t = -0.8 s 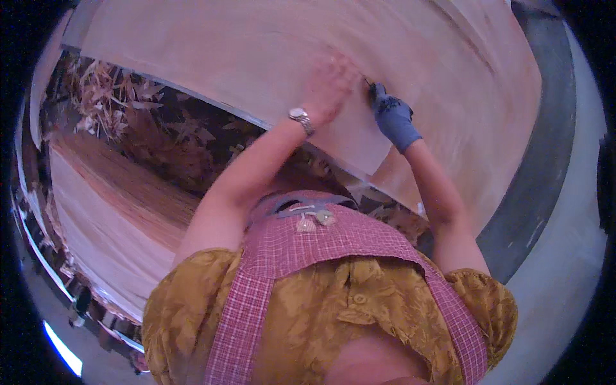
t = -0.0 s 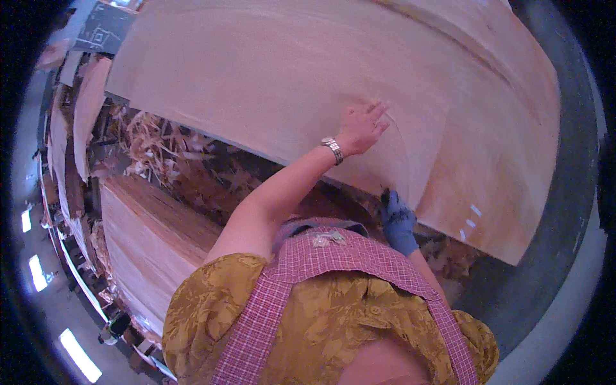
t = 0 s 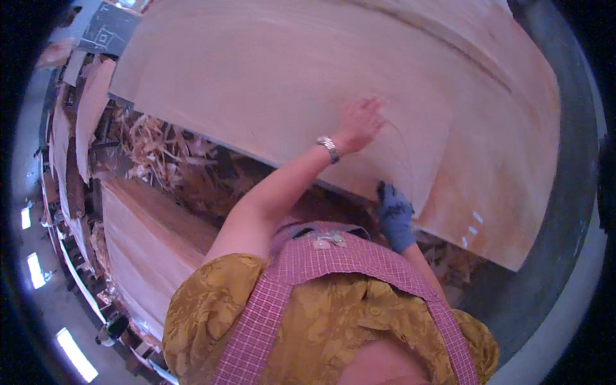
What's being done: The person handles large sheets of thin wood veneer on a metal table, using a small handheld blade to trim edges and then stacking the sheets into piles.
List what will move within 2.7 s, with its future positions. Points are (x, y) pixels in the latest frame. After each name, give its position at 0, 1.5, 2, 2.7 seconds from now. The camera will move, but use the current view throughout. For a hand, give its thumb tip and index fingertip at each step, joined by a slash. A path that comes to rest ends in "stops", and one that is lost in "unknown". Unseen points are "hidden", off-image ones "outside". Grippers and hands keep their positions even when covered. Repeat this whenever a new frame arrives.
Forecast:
small dark utility knife: (381, 189) (332, 158) stops
large pale veneer sheet: (274, 91) (243, 58) (257, 38) (230, 58)
curved veneer offcut: (371, 169) (340, 147) (338, 155) (333, 151)
left hand: (376, 120)/(375, 100) (245, 34)/(247, 32) outside (216, 129)/(224, 90)
right hand: (376, 200)/(381, 189) (332, 160)/(338, 154) (331, 167)/(337, 160) (326, 165)/(335, 156)

